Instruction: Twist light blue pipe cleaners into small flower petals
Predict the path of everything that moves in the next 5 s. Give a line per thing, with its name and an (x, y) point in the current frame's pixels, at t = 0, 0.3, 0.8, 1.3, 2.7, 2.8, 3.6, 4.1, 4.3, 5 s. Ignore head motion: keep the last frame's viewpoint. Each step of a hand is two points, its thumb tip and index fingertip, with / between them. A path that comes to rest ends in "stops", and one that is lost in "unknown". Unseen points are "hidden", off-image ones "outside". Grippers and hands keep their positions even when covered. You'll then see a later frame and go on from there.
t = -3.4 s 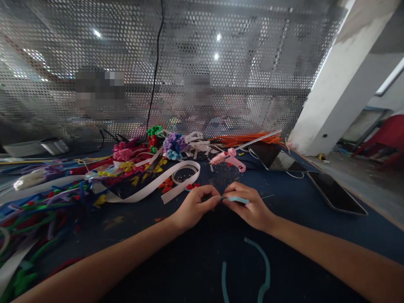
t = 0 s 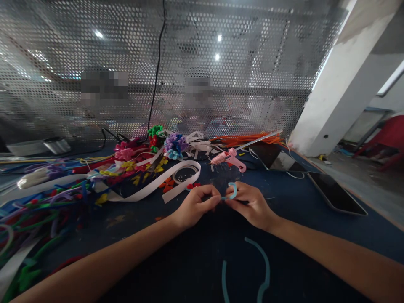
light blue pipe cleaner on thin wire: (229, 195) (225, 194) (225, 193) (223, 199) (224, 192) (224, 193) (225, 191) (224, 191) (223, 193) (226, 205)
left hand: (222, 197)/(218, 205) (221, 195)/(218, 203) (223, 196)/(219, 204) (222, 196)/(218, 204) (221, 192)/(217, 202) (221, 192)/(217, 202) (221, 199)/(223, 199) (219, 198)/(221, 199) (221, 198)/(222, 199) (222, 203)/(226, 205)
right hand: (227, 201)/(225, 207) (228, 196)/(229, 200) (228, 196)/(227, 195) (227, 200)/(225, 203) (226, 197)/(224, 189) (225, 197)/(223, 190) (229, 198)/(219, 196) (229, 197)/(222, 196) (229, 198)/(223, 199) (228, 206)/(227, 207)

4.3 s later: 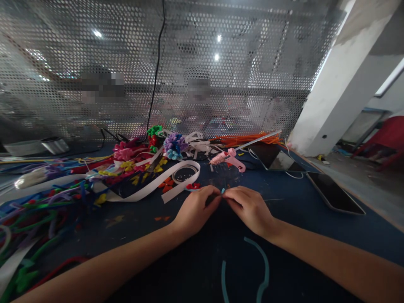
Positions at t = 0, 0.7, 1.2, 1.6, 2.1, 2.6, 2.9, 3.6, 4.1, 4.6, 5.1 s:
light blue pipe cleaner on thin wire: (223, 193) (225, 205) (229, 198) (227, 199) (224, 197) (223, 197) (224, 199) (229, 203) (225, 199) stops
left hand: (220, 198)/(222, 199) (222, 203)/(226, 204) (222, 202)/(224, 207) (222, 204)/(223, 209) (220, 200)/(221, 205) (220, 199)/(220, 204) (221, 200)/(220, 205) (220, 201)/(221, 205) (219, 195)/(219, 200) (220, 194)/(219, 200) (221, 200)/(222, 204)
right hand: (228, 198)/(222, 198) (228, 206)/(226, 207) (227, 196)/(229, 190) (225, 197)/(229, 200) (227, 196)/(224, 193) (235, 198)/(221, 199) (229, 199)/(224, 202) (224, 205)/(225, 202) (227, 203)/(222, 197) (227, 200)/(223, 198) (223, 197)/(225, 198)

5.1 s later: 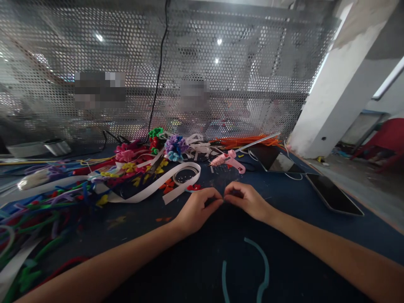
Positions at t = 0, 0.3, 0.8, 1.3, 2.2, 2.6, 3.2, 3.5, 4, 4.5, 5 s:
right hand: (224, 198)/(225, 199) (225, 198)/(229, 196) (227, 200)/(224, 199) (226, 203)/(225, 203) (228, 193)/(229, 194) (226, 197)/(227, 198) (226, 196)/(238, 198) (226, 197)/(230, 195) (227, 197)/(229, 197) (227, 198)/(226, 200) (226, 207)/(228, 206)

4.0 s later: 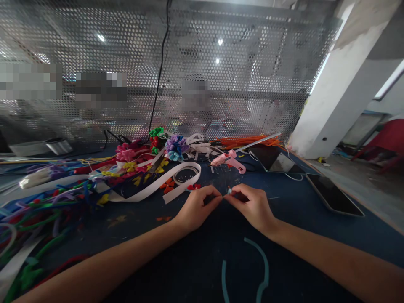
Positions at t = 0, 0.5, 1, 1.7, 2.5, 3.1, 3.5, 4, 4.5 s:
light blue pipe cleaner on thin wire: (227, 194) (225, 193) (225, 202) (227, 204) (230, 204) (227, 198) (226, 199) (224, 198) (225, 196)
right hand: (227, 197)/(229, 197) (227, 198)/(226, 200) (226, 207)/(228, 206) (235, 205)/(231, 207) (224, 206)/(229, 206) (227, 197)/(227, 204) (226, 196)/(233, 192) (226, 199)/(231, 199) (227, 197)/(228, 200)

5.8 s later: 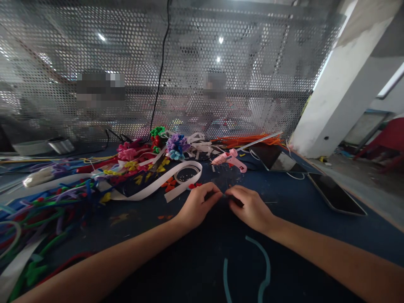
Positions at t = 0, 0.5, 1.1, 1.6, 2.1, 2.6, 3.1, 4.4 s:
left hand: (221, 194)/(221, 199) (223, 195)/(222, 200) (222, 196)/(222, 201) (223, 197)/(222, 202) (223, 194)/(222, 200) (222, 192)/(220, 198) (221, 196)/(221, 201) (221, 199)/(211, 207)
right hand: (231, 200)/(223, 197) (235, 198)/(223, 199) (236, 198)/(224, 199) (232, 199)/(224, 201) (226, 202)/(224, 200) (231, 196)/(226, 195) (230, 198)/(227, 200) (229, 203)/(227, 205)

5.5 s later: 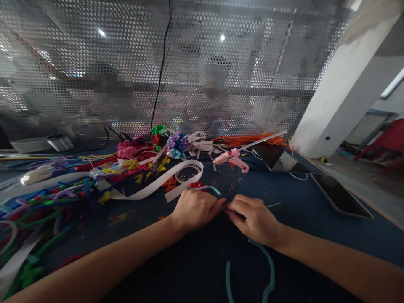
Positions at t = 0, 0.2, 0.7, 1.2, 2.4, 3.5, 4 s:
light blue pipe cleaner on thin wire: (225, 205) (227, 207) (226, 215) (227, 202) (227, 199) (231, 211) (230, 210)
left hand: (223, 200)/(208, 209) (223, 204)/(209, 211) (224, 207)/(210, 216) (225, 205)/(220, 207) (217, 206)/(220, 209) (227, 214)/(229, 212) (223, 206)/(225, 205)
right hand: (230, 210)/(228, 214) (230, 211)/(230, 217) (227, 219)/(228, 225) (230, 204)/(228, 207) (231, 204)/(226, 206) (231, 210)/(231, 211) (232, 212)/(226, 210)

